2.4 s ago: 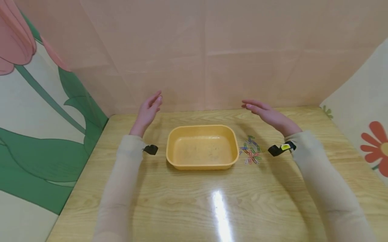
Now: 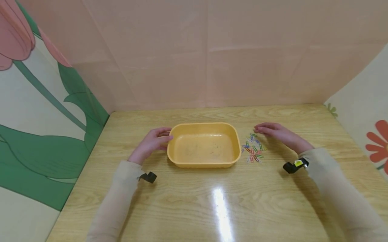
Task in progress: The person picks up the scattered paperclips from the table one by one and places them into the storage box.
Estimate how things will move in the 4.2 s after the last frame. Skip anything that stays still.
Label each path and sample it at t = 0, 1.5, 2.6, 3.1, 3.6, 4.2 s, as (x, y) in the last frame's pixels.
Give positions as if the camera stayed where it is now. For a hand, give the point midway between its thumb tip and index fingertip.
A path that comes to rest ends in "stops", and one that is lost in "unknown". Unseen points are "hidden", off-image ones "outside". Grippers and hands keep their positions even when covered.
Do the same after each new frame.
green paperclip: (253, 135) (253, 135) (255, 134) (257, 132) (250, 110) (220, 113)
right hand: (265, 128) (262, 134) (263, 135) (265, 131) (261, 111) (229, 113)

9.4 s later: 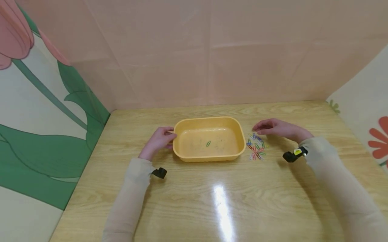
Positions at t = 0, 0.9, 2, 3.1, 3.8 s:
white paperclip: (254, 136) (254, 136) (254, 131) (242, 117) (216, 124)
right hand: (263, 131) (260, 136) (262, 132) (250, 117) (224, 120)

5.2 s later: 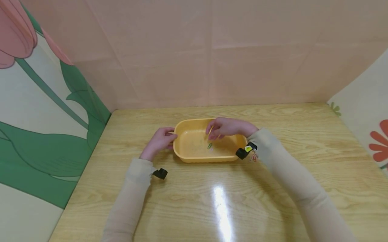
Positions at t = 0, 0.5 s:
right hand: (216, 134) (222, 125)

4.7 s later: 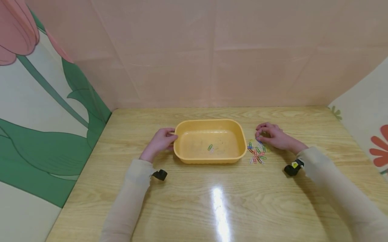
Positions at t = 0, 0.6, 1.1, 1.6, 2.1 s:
blue paperclip: (257, 135) (257, 135) (257, 130) (247, 124) (231, 125)
right hand: (265, 138) (264, 134) (265, 129) (255, 119) (238, 123)

